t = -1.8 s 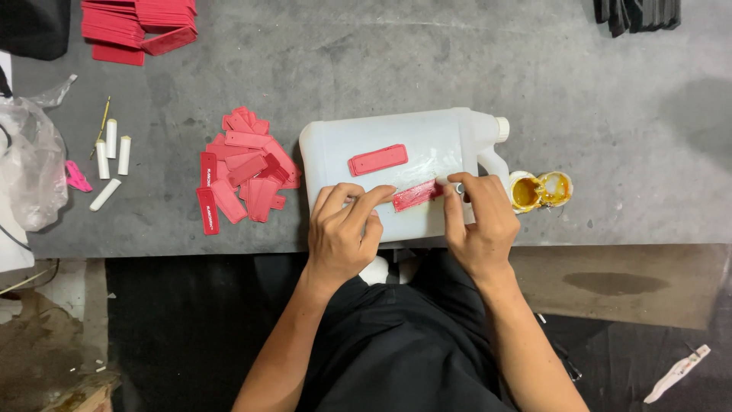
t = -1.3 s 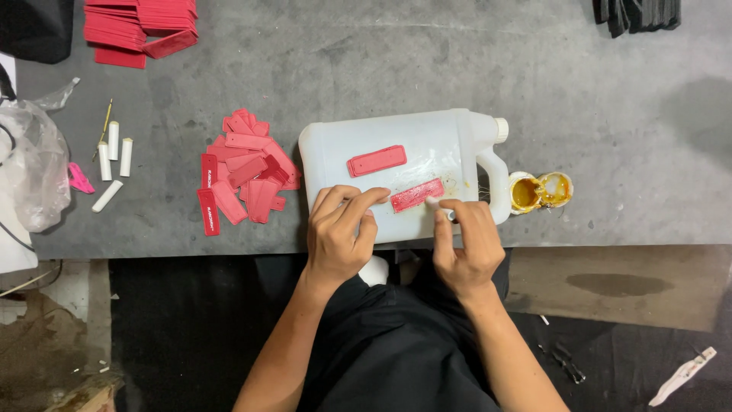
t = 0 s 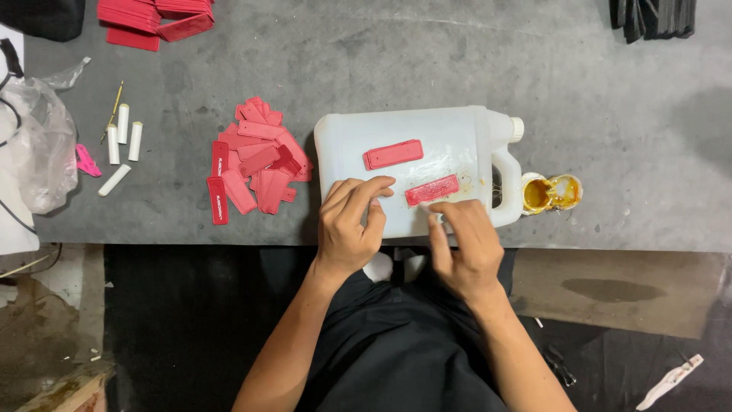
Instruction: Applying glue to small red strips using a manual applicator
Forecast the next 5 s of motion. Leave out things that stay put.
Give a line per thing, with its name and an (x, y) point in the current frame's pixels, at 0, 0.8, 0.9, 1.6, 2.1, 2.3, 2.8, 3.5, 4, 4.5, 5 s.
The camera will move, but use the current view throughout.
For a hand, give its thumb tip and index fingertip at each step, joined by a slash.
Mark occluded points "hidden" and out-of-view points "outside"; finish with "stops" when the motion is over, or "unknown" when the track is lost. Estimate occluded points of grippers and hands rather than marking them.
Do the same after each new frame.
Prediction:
white glue applicator stick: (433, 213) (475, 204) (488, 206) (550, 203) (562, 174) (571, 144) (562, 58) outside outside (549, 18) (612, 205)
small red strip: (432, 190) (432, 190) (434, 192) (436, 194) (463, 98) (472, 17) outside outside outside outside outside
left hand: (371, 196)/(394, 182) (407, 210)/(414, 192) (412, 210)/(417, 190) (425, 208)/(432, 183) (442, 103)/(452, 71) (454, 8)/outside outside outside (255, 4)/outside (388, 174)/(380, 149) (396, 176)/(391, 157)
right hand: (430, 212)/(428, 205) (472, 199)/(471, 194) (501, 206)/(495, 198) (564, 200)/(556, 199) (576, 173)/(568, 166) (583, 144)/(577, 139) (580, 56)/(566, 51) outside outside (571, 14)/(561, 12) (632, 208)/(617, 205)

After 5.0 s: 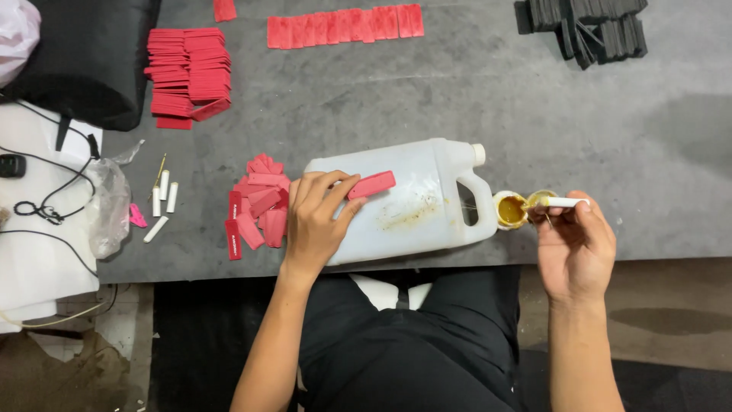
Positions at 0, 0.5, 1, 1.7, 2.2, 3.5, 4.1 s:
white glue applicator stick: (564, 203) (530, 214) (525, 210) (578, 224) (490, 218) (428, 199) (410, 207)
small red strip: (369, 185) (413, 210) stops
left hand: (364, 196)/(356, 180) (406, 221)/(399, 204) (387, 215)/(393, 208) (383, 222)/(390, 214) (386, 224)/(393, 218) (376, 225)/(386, 221) (375, 225)/(387, 221)
right hand: (581, 202)/(568, 201) (529, 212)/(530, 208) (523, 208)/(524, 203) (585, 223)/(581, 219) (499, 218)/(501, 211) (427, 197)/(427, 190) (408, 206)/(406, 200)

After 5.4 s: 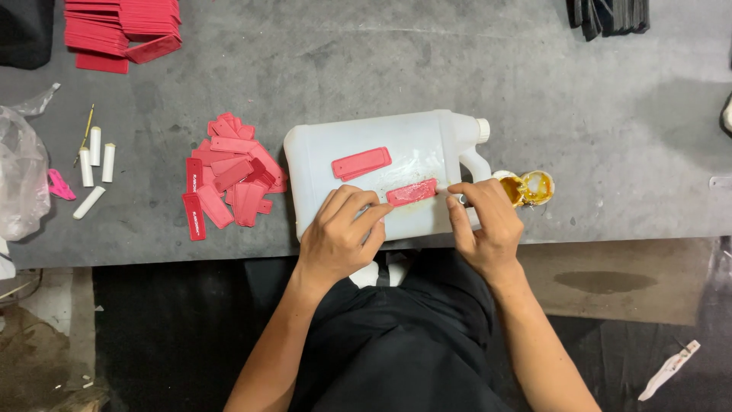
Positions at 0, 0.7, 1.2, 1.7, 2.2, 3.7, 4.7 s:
white glue applicator stick: (454, 196) (441, 203) (427, 200) (412, 205) (405, 205) (397, 206) (452, 196)
left hand: (374, 212)/(388, 210) (354, 215)/(375, 220) (350, 213)/(371, 219) (350, 212)/(370, 219) (348, 211)/(369, 218) (349, 212)/(371, 217) (354, 213)/(376, 211)
right hand: (450, 195)/(448, 187) (443, 206)/(444, 199) (427, 198)/(428, 191) (407, 201)/(406, 195) (400, 199)/(398, 194) (394, 206)/(392, 200) (452, 198)/(452, 194)

